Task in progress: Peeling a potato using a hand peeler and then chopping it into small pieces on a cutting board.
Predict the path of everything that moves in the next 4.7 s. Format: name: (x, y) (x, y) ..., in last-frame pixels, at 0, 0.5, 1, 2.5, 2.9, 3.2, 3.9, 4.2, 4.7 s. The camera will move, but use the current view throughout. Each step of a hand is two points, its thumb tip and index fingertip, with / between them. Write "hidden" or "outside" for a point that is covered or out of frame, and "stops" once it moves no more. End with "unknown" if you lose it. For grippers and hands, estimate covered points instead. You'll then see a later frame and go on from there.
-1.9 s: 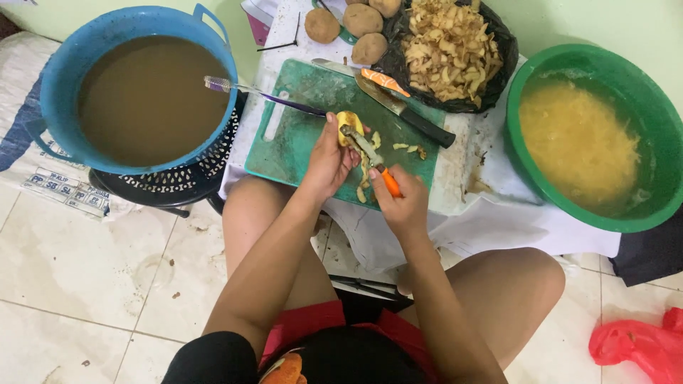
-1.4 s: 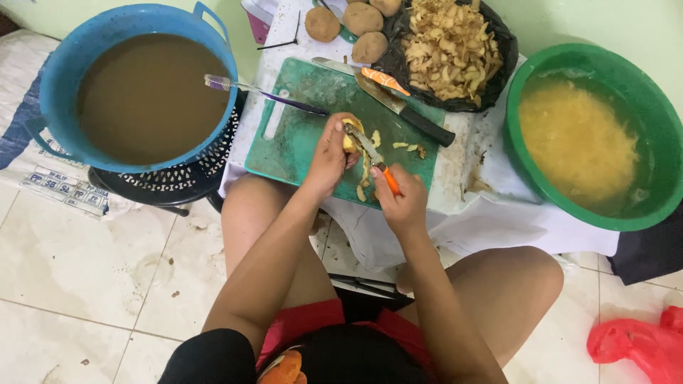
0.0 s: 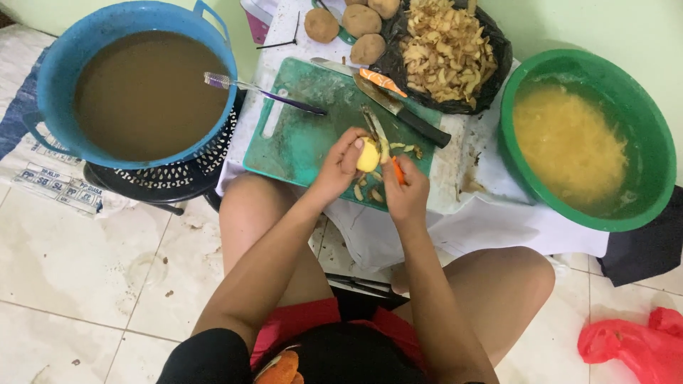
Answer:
peeled yellow potato: (367, 155) (347, 139) (365, 161) (363, 158) (351, 141) (350, 138) (343, 133) (341, 135) (353, 150)
orange-handled peeler: (387, 149) (374, 169) (386, 154) (385, 155) (395, 158) (393, 158) (370, 165) (369, 164) (393, 154)
left hand: (357, 136)/(370, 140) (331, 123)/(351, 123) (355, 140)/(371, 144) (355, 147)/(365, 140) (352, 140)/(350, 122) (354, 144)/(352, 114) (325, 117)/(343, 129) (329, 121)/(335, 127) (350, 141)/(358, 129)
right hand: (389, 158)/(388, 178) (369, 174)/(381, 192) (386, 161)/(385, 184) (381, 161)/(387, 187) (392, 157)/(394, 187) (390, 160)/(394, 188) (365, 170)/(380, 188) (361, 172)/(379, 190) (391, 158)/(391, 184)

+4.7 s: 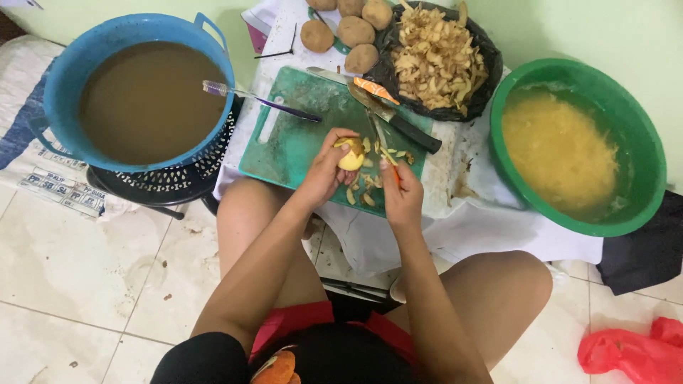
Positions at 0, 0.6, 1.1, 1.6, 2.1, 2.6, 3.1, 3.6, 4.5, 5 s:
peeled yellow potato: (350, 154) (342, 147) (353, 146) (345, 144) (362, 163) (346, 145) (347, 154) (349, 154) (341, 143) (353, 149)
orange-handled peeler: (388, 158) (373, 170) (391, 164) (370, 174) (385, 159) (370, 173) (373, 166) (387, 161) (366, 172) (384, 164)
left hand: (347, 145)/(355, 134) (331, 136)/(338, 136) (338, 135)/(352, 123) (330, 126)/(352, 126) (354, 143)/(368, 145) (333, 120)/(349, 134) (340, 129)/(350, 134) (338, 134)/(356, 132) (325, 124)/(345, 125) (339, 133)/(354, 133)
right hand: (386, 162)/(386, 187) (370, 177)/(380, 196) (390, 167)/(393, 192) (368, 183)/(383, 193) (382, 164)/(390, 189) (367, 176)/(385, 197) (368, 170)/(381, 195) (385, 160)/(388, 189) (361, 179)/(377, 195) (383, 169)/(389, 197)

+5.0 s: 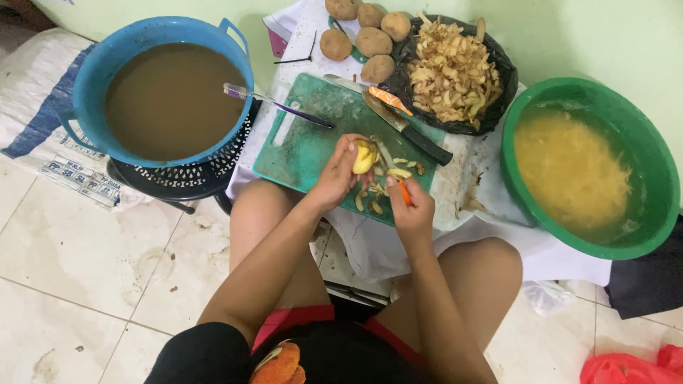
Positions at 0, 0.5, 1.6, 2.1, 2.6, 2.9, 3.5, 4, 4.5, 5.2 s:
peeled yellow potato: (364, 157) (357, 155) (358, 148) (362, 161) (373, 171) (365, 154) (356, 155) (364, 162) (355, 159) (351, 160)
orange-handled peeler: (394, 174) (383, 176) (380, 180) (386, 175) (396, 168) (397, 171) (380, 177) (387, 172) (397, 172) (383, 180)
left hand: (351, 141)/(366, 141) (340, 135)/(359, 133) (341, 132)/(358, 138) (352, 140)/(368, 146) (365, 151)/(378, 159) (352, 137)/(373, 136) (342, 134)/(366, 141) (355, 141)/(373, 142) (345, 133)/(367, 148) (348, 133)/(364, 152)
right hand: (393, 179)/(397, 206) (380, 182)/(393, 204) (375, 188)/(391, 206) (382, 179)/(392, 205) (394, 169)/(394, 196) (395, 172)/(396, 200) (375, 181)/(389, 204) (383, 175)/(390, 200) (393, 174)/(396, 200) (378, 181)/(391, 204)

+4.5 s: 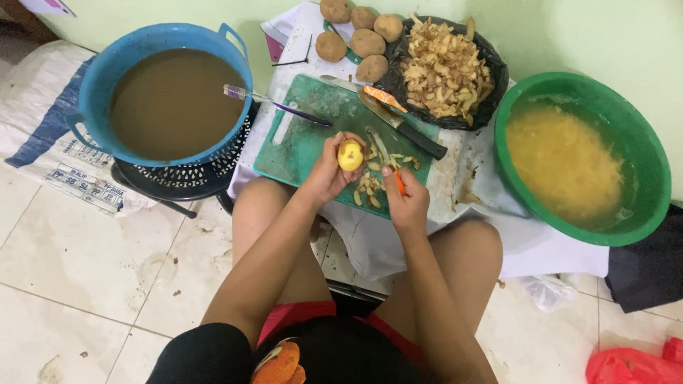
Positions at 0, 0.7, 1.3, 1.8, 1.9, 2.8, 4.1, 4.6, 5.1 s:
peeled yellow potato: (350, 155) (347, 156) (349, 152) (346, 150) (345, 151) (350, 144) (359, 157) (368, 157) (350, 141)
orange-handled peeler: (391, 165) (377, 172) (387, 163) (376, 169) (376, 169) (378, 169) (382, 170) (399, 161) (392, 162)
left hand: (340, 129)/(362, 143) (344, 130)/(360, 148) (343, 124)/(362, 148) (338, 129)/(357, 146) (338, 129)/(356, 146) (333, 128)/(354, 133) (347, 142)/(364, 139) (362, 147)/(371, 134) (337, 129)/(346, 123)
right hand: (387, 167)/(391, 193) (372, 174)/(386, 195) (384, 166)/(388, 192) (370, 170)/(386, 195) (372, 170)/(386, 195) (371, 173)/(387, 193) (375, 173)/(387, 196) (399, 161)/(396, 189) (390, 165)/(392, 188)

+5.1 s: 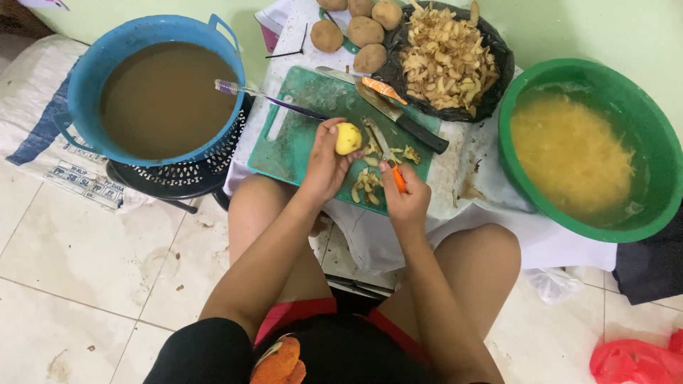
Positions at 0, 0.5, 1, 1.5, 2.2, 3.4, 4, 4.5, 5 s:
peeled yellow potato: (347, 139) (343, 138) (358, 154) (351, 144) (354, 138) (340, 135) (326, 156) (319, 154) (315, 153)
orange-handled peeler: (390, 160) (376, 166) (384, 160) (378, 168) (392, 161) (397, 152) (402, 150) (424, 156) (443, 162)
handful of potato peels: (368, 181) (368, 181) (368, 181) (368, 181) (368, 181) (368, 181) (368, 181) (368, 181) (382, 180)
left hand: (332, 126)/(342, 119) (332, 124)/(349, 120) (348, 134)/(365, 135) (338, 132)/(356, 127) (345, 127)/(357, 121) (350, 147)/(342, 118) (333, 169)/(332, 155) (332, 163)/(330, 149) (386, 210)/(386, 161)
right hand: (387, 163)/(390, 187) (368, 170)/(386, 192) (381, 165)/(386, 189) (372, 170)/(389, 194) (390, 161)/(394, 189) (395, 165)/(398, 167) (397, 165)/(408, 166) (417, 171)/(434, 171) (434, 176)/(452, 176)

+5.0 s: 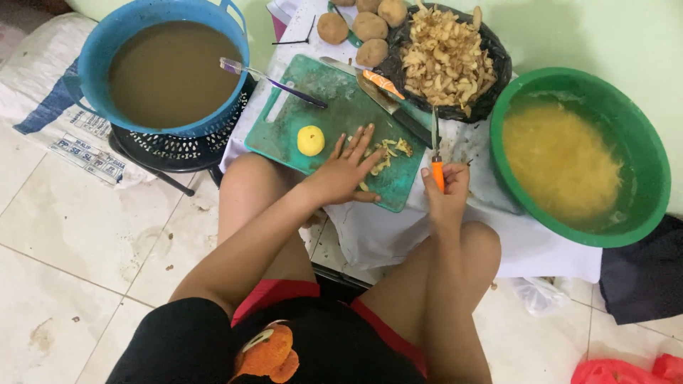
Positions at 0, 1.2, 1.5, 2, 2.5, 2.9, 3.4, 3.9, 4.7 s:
orange-handled peeler: (437, 156) (442, 157) (442, 157) (444, 155) (454, 155) stops
handful of potato peels: (375, 163) (380, 155) (376, 153) (400, 103) (467, 20) (460, 33) hidden hidden hidden
left hand: (377, 198)/(382, 150) (385, 173)/(376, 149) (377, 159)/(382, 143) (396, 108)/(397, 110) (471, 23)/(474, 14) (461, 29)/(463, 23) (457, 31)/(467, 17) (479, 27)/(465, 13) (443, 69)/(430, 51)
right hand: (427, 169)/(444, 171) (432, 169)/(448, 173) (432, 169)/(447, 173) (435, 167)/(448, 172) (441, 169)/(456, 171) stops

